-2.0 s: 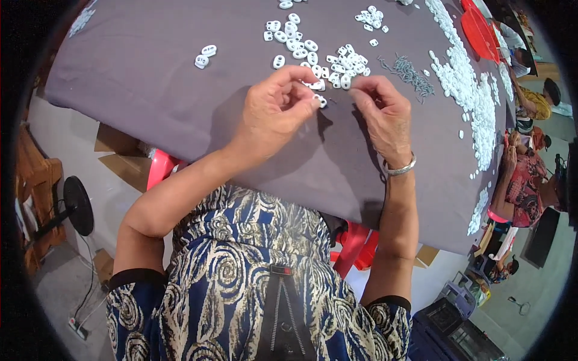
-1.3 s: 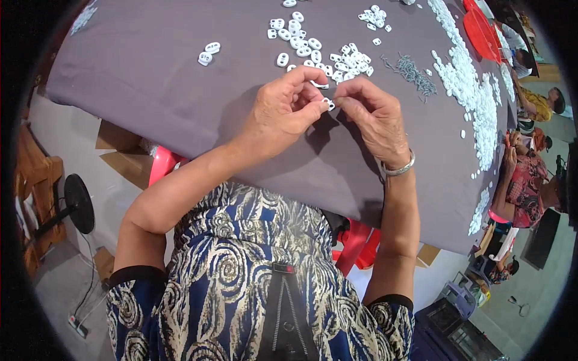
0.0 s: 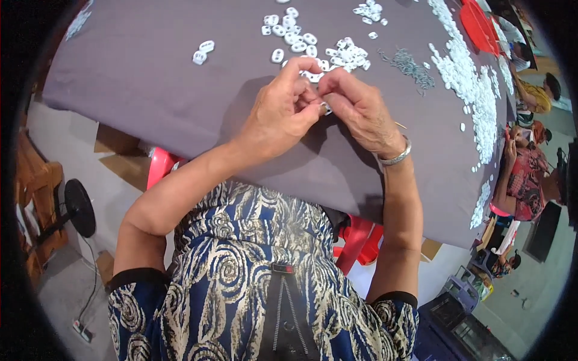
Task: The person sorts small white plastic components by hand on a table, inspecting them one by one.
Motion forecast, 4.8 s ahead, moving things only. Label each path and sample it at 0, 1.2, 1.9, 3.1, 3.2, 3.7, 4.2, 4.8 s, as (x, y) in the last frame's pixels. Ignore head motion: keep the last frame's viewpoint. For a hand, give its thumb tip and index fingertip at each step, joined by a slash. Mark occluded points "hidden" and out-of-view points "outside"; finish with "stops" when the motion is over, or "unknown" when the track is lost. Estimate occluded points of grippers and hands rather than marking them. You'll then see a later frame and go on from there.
white oval cord-lock shell: hidden hidden (353, 68) (352, 86) (352, 86) (352, 86) (340, 79) (335, 91)
right hand: (330, 96)/(324, 91) (365, 76)/(367, 69) (356, 74)/(362, 66) (365, 83)/(363, 77) (368, 80)/(365, 75) (365, 81)/(369, 75) (344, 84)/(344, 75) (342, 89)/(336, 86)

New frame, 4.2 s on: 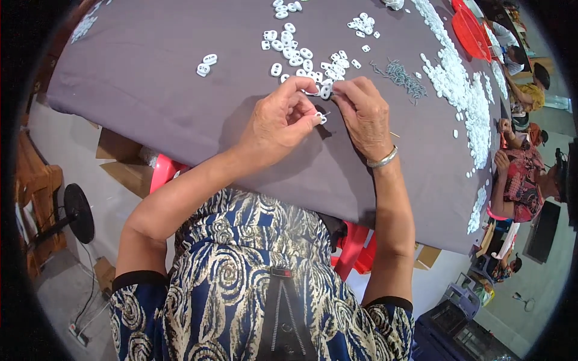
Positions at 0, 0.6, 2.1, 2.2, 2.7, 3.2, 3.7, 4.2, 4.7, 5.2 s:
white oval cord-lock shell: (337, 91) (332, 102) (329, 101) (327, 100) (327, 100) (324, 100) (316, 103) (319, 104) (318, 108) (317, 116)
left hand: (317, 118)/(316, 95) (317, 116)/(315, 92) (315, 114)/(312, 89) (315, 114)/(312, 89) (315, 114)/(313, 88) (315, 112)/(311, 87) (312, 110)/(308, 85) (309, 107)/(311, 89) (311, 104)/(310, 83) (312, 111)/(307, 91)
right hand: (341, 96)/(341, 87) (339, 100)/(334, 97) (337, 99)/(333, 94) (336, 99)/(333, 94) (336, 98)/(332, 94) (332, 102)/(328, 95) (324, 109)/(322, 98) (319, 116)/(322, 96) (319, 119)/(318, 98) (310, 124)/(317, 107)

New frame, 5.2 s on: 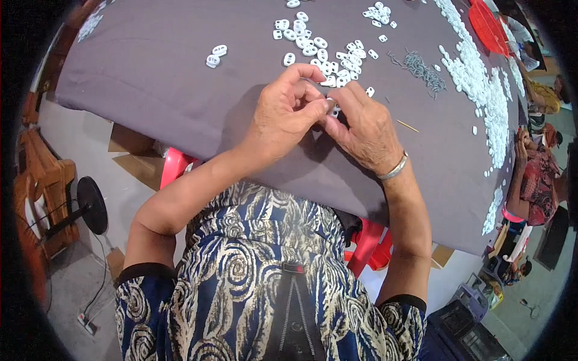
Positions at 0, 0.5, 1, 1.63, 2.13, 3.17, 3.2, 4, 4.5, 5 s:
white oval cord-lock shell: (332, 107) (327, 115) (316, 109) (313, 103) (311, 98) (199, 54) stops
left hand: (328, 102)/(323, 82) (315, 87)/(330, 79) (306, 71)/(341, 97) (311, 55)/(332, 75) (311, 98)/(309, 94) (202, 45)/(202, 41) (210, 45)/(209, 41) (285, 87)/(289, 71) (367, 109)/(373, 99) (360, 106)/(359, 96)
right hand: (326, 116)/(333, 98) (315, 123)/(327, 109) (309, 120)/(314, 101) (311, 102)/(315, 93) (313, 109)/(328, 104) (397, 86)/(397, 90) (393, 85)/(394, 88) (400, 74)/(393, 73) (393, 71)/(388, 73) (392, 71)/(387, 73)

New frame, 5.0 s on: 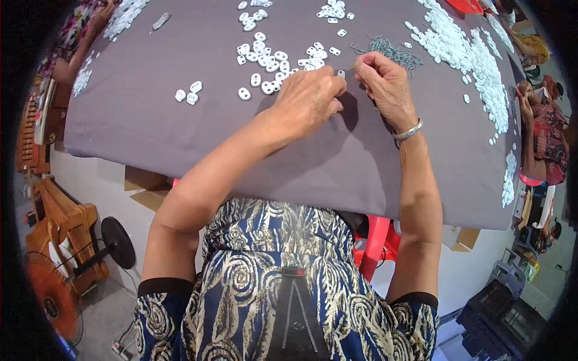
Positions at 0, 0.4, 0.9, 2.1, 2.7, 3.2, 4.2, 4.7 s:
white plastic cord-lock insert: hidden hidden (319, 68) (325, 90) (329, 95) (331, 97) (325, 106) (247, 107)
left hand: (336, 105)/(333, 96) (340, 108)/(335, 102) (319, 60)/(320, 61) (322, 92)/(326, 82) (328, 97)/(322, 66) (326, 99)/(320, 69) (323, 106)/(311, 83) (246, 108)/(233, 92)
right hand: (357, 62)/(354, 66) (357, 63)/(354, 67) (332, 83)/(332, 85) (334, 88)/(335, 97) (334, 80)/(333, 88) (332, 82)/(331, 90) (328, 91)/(334, 99) (327, 84)/(326, 86)

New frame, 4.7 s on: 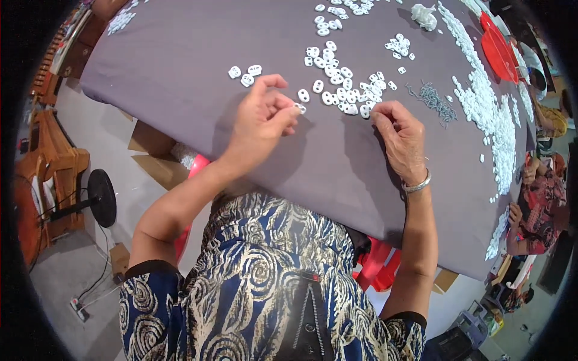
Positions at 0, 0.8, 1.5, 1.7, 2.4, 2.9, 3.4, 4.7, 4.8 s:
white plastic cord-lock insert: (300, 108) (282, 96) (335, 117) stops
white oval cord-lock shell: (303, 96) (299, 96) (347, 103) (345, 106) (343, 108) (344, 109) (344, 109) (336, 112) (336, 112)
small metal spring: hidden (283, 89) (340, 112) (339, 112) hidden hidden hidden hidden hidden
left hand: (299, 109)/(290, 89) (278, 99)/(270, 82) (329, 118)/(326, 95) (330, 117)/(328, 94) (329, 118)/(329, 98) (330, 120)/(329, 99) (331, 120)/(330, 99) (331, 116)/(330, 95) (331, 115)/(329, 94)
right hand: (377, 113)/(374, 114) (307, 102)/(305, 92) (351, 104)/(344, 100) (351, 105)/(344, 102) (349, 106)/(342, 103) (350, 105)/(343, 105) (350, 106)/(343, 105) (343, 110)/(339, 108) (342, 109)/(338, 109)

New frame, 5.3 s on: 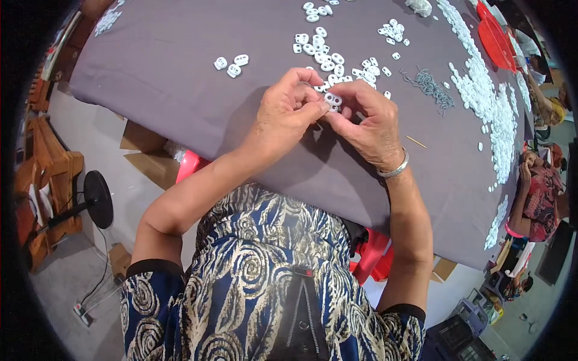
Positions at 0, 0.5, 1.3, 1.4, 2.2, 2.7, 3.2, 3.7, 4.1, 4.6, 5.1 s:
white oval cord-lock shell: (332, 99) (331, 103) (328, 112) (326, 104) (332, 102) (335, 100) (267, 67) (212, 72) stops
left hand: (323, 103)/(318, 85) (328, 102)/(326, 83) (326, 100)/(336, 89) (337, 96)/(350, 92) (336, 72)/(359, 94) (322, 68)/(347, 80) (266, 62)/(266, 57) unknown
right hand: (330, 112)/(332, 93) (329, 114)/(333, 93) (315, 121)/(327, 113) (318, 120)/(323, 112) (328, 110)/(330, 102) (327, 105)/(335, 100) (312, 114)/(331, 114) stops

